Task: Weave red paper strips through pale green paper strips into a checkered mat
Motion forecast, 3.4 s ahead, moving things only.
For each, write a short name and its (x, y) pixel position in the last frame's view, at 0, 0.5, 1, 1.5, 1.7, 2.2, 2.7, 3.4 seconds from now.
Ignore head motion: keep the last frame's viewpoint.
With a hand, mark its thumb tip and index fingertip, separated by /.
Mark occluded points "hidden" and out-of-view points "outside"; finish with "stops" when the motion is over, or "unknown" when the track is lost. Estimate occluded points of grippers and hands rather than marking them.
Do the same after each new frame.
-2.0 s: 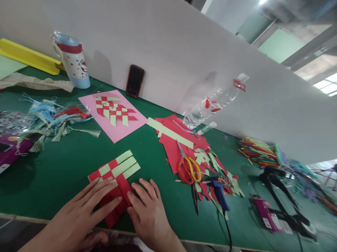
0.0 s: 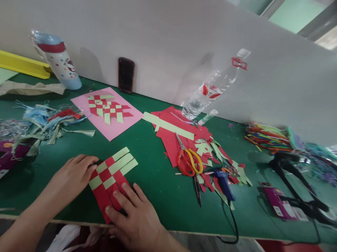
left hand: (92, 164)/(97, 162) (103, 162)/(102, 164) (96, 162)/(103, 157) (94, 163)/(102, 153) (94, 162)/(103, 155) (97, 207)/(109, 196) (101, 210)/(110, 190) (99, 210)/(110, 191)
right hand: (107, 233)/(106, 209) (107, 233)/(105, 209) (110, 227)/(114, 201) (111, 225)/(115, 202) (111, 225)/(115, 201) (111, 225)/(115, 201) (112, 225)/(115, 201) (105, 243)/(104, 217)

